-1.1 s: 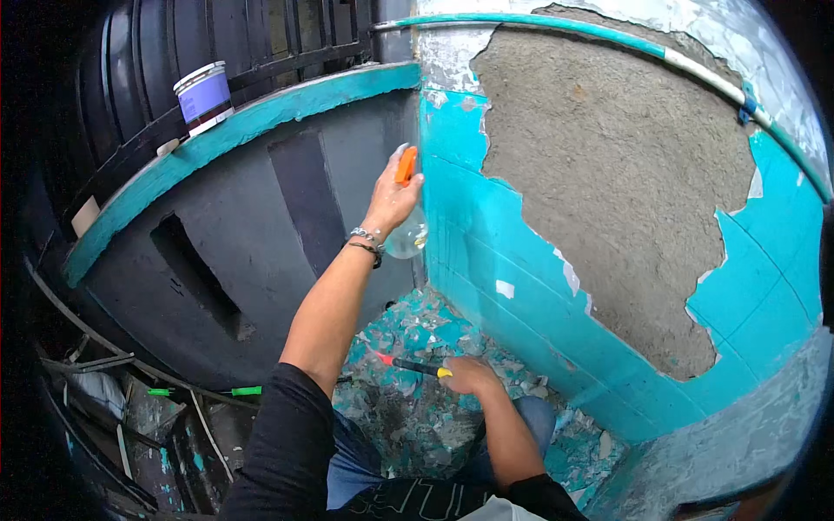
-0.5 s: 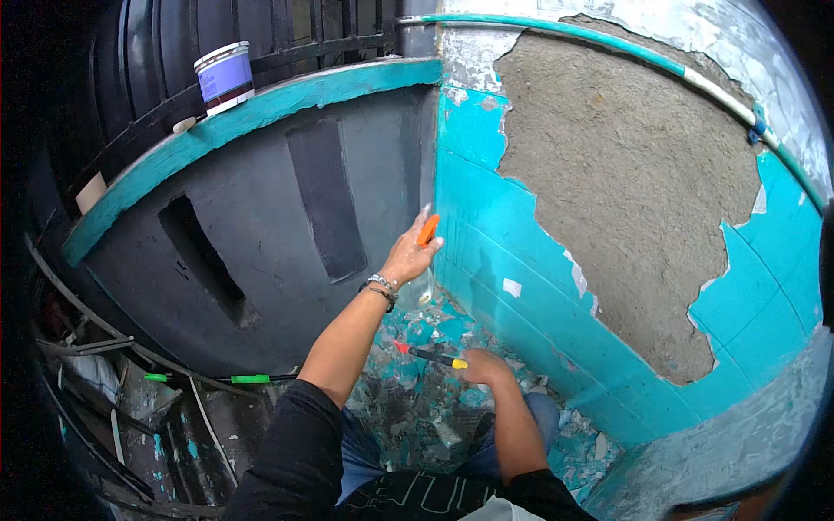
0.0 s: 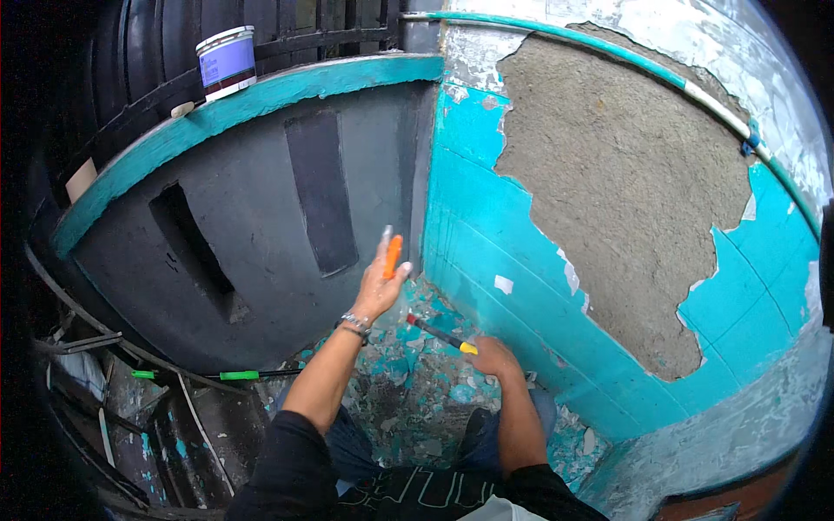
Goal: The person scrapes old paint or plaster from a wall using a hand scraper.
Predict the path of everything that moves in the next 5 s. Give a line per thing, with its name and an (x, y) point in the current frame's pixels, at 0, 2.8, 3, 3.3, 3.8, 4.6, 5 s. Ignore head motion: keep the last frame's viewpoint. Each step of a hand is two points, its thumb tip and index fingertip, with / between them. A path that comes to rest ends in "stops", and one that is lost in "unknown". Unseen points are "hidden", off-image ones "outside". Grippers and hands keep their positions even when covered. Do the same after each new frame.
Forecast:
clear spray bottle with orange nozzle: (388, 284) hidden hidden (121, 124) stops
hand scraper with red, black and yellow handle: (442, 335) (509, 193) (482, 178) (485, 179) (463, 145) (473, 132) (482, 113)
right hand: (462, 360)/(469, 347) (526, 231)/(525, 205) (502, 217)/(501, 194) (504, 217)/(502, 192) (490, 180)/(485, 160) (496, 163)/(492, 146) (504, 138)/(499, 121)

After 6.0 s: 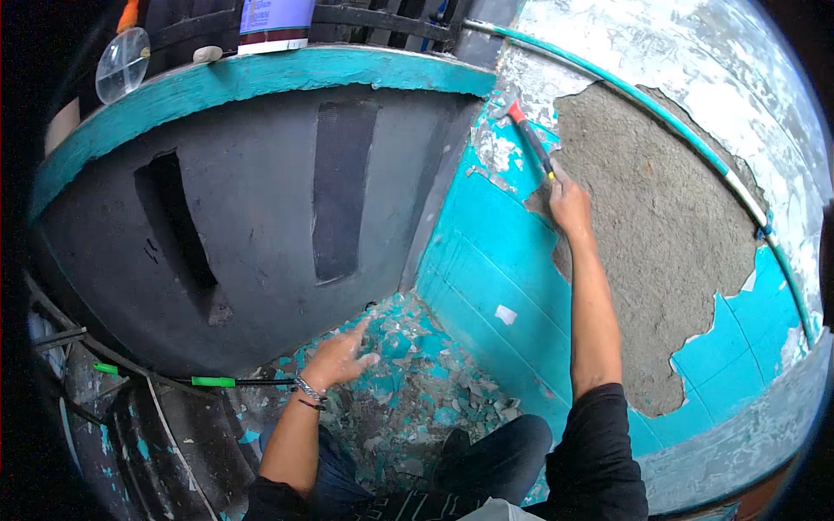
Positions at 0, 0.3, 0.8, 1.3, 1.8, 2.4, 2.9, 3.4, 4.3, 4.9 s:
hand scraper with red, black and yellow handle: (534, 143) (534, 122) (531, 118) (510, 158) (518, 146) (511, 161) (514, 161) (512, 163) (501, 179) (521, 199)
left hand: (377, 361)/(367, 317) (379, 359)/(368, 318) (374, 355)/(362, 326) (368, 352)/(357, 321) (361, 355)/(351, 325) (360, 356)/(350, 326) (366, 357)/(357, 324) (371, 362)/(361, 326) (368, 368)/(360, 331) (366, 370)/(358, 335)
right hand: (549, 177)/(549, 158) (552, 156)/(551, 140) (551, 159)/(551, 140) (527, 193)/(529, 174) (533, 188)/(536, 165) (529, 197)/(532, 180) (531, 191)/(534, 173) (527, 194)/(530, 177) (524, 214)/(520, 192) (544, 234)/(542, 215)

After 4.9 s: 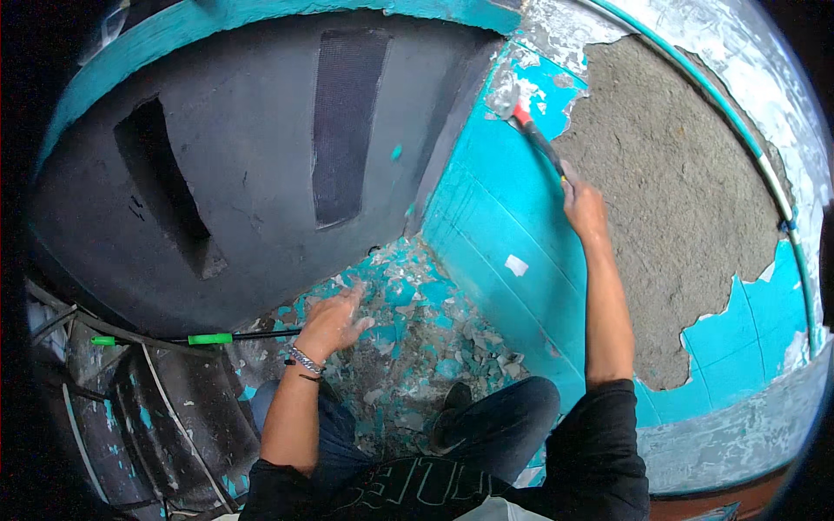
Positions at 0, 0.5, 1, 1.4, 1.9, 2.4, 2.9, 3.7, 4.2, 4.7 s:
hand scraper with red, black and yellow handle: (543, 145) (531, 139) (572, 141) (570, 107) (553, 92) (546, 103) (531, 123) (532, 122) (548, 93) (554, 79)
left hand: (368, 322)/(360, 283) (362, 295)/(358, 280) (338, 296)/(329, 273) (355, 303)/(347, 275) (362, 311)/(353, 279) (354, 312)/(343, 280) (377, 312)/(367, 284) (388, 311)/(384, 282) (382, 313)/(375, 285) (379, 313)/(371, 285)
right hand: (566, 183)/(565, 163) (547, 174)/(547, 153) (590, 192)/(591, 167) (597, 151)/(593, 127) (583, 129)/(578, 108) (576, 133)/(571, 113) (520, 162)/(529, 151) (527, 158)/(539, 146) (543, 138)/(552, 130) (556, 118)/(564, 109)

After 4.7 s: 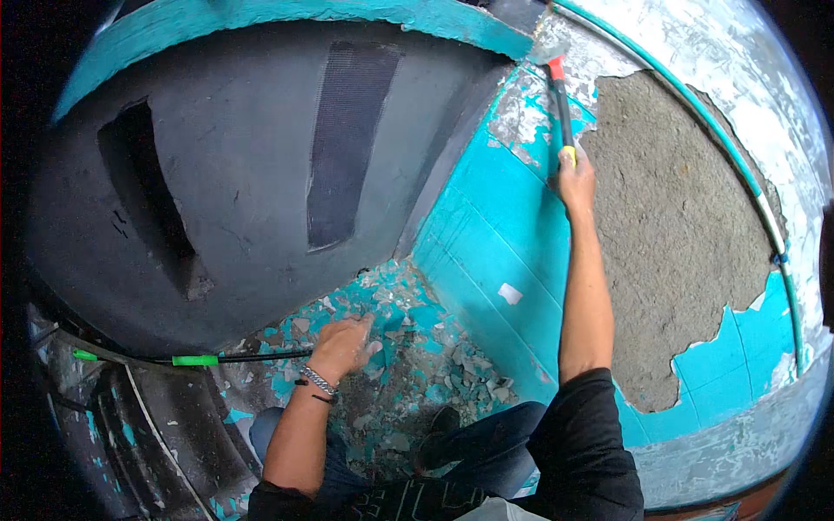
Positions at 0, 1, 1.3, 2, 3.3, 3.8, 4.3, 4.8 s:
hand scraper with red, black and yellow handle: (563, 111) (565, 102) (536, 138) (560, 113) (630, 166) (626, 162) (587, 128) (586, 127)
left hand: (376, 346)/(367, 316) (379, 351)/(371, 323) (377, 350)/(369, 323) (381, 355)/(375, 324) (374, 359)/(366, 329) (390, 368)/(384, 337) (388, 365)/(383, 337) (398, 367)/(395, 339)
right hand: (564, 151)/(571, 142) (554, 147)/(565, 136) (539, 176)/(549, 162) (566, 150)/(569, 139) (650, 216)/(655, 199) (644, 203)/(648, 186) (604, 168)/(609, 151) (605, 166)/(611, 149)

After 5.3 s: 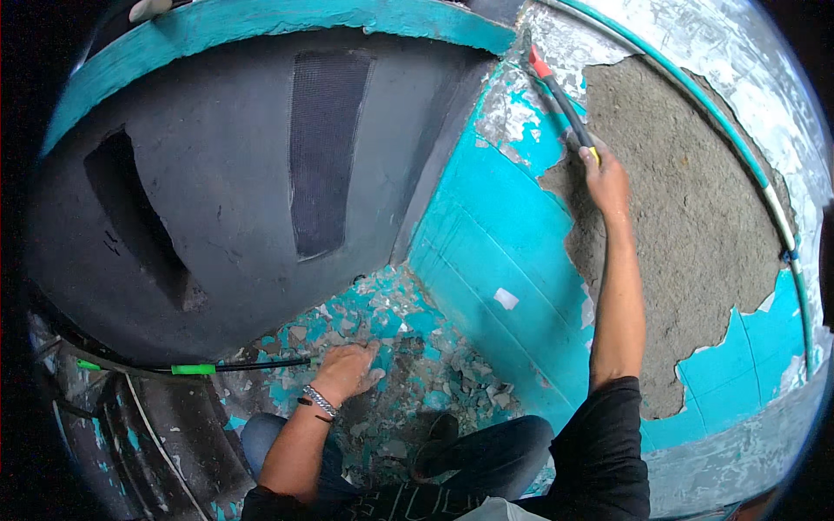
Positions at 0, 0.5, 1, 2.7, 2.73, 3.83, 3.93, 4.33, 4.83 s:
hand scraper with red, black and yellow handle: (567, 109) (572, 110) (577, 107) (540, 112) (541, 113) (633, 182) (639, 173) (642, 162) (640, 142)
left hand: (378, 373)/(373, 344) (380, 378)/(375, 352) (381, 378)/(377, 344) (378, 378)/(372, 349) (376, 377)/(371, 347) (370, 374)/(365, 337) (365, 373)/(359, 337) (367, 371)/(360, 337) (362, 377)/(353, 342)
right hand: (582, 149)/(588, 135) (597, 148)/(601, 132) (598, 149)/(603, 135) (570, 155)/(570, 129) (571, 156)/(572, 131) (653, 238)/(656, 222) (658, 224)/(659, 209) (666, 205)/(664, 180) (663, 183)/(663, 161)

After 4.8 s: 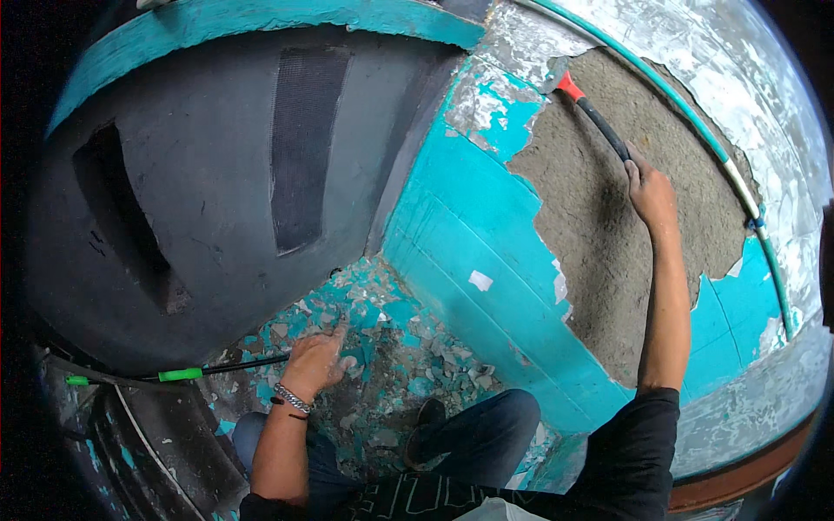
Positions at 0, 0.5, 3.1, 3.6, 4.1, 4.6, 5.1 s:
hand scraper with red, black and yellow handle: (602, 125) (560, 100) (581, 151) (570, 144) (571, 156) (573, 167) (575, 160)
right hand: (625, 161)/(624, 142) (588, 131)/(588, 116) (575, 195)/(579, 184) (565, 189)/(569, 179) (576, 198)/(580, 188) (575, 211)/(581, 202) (583, 201)/(585, 191)

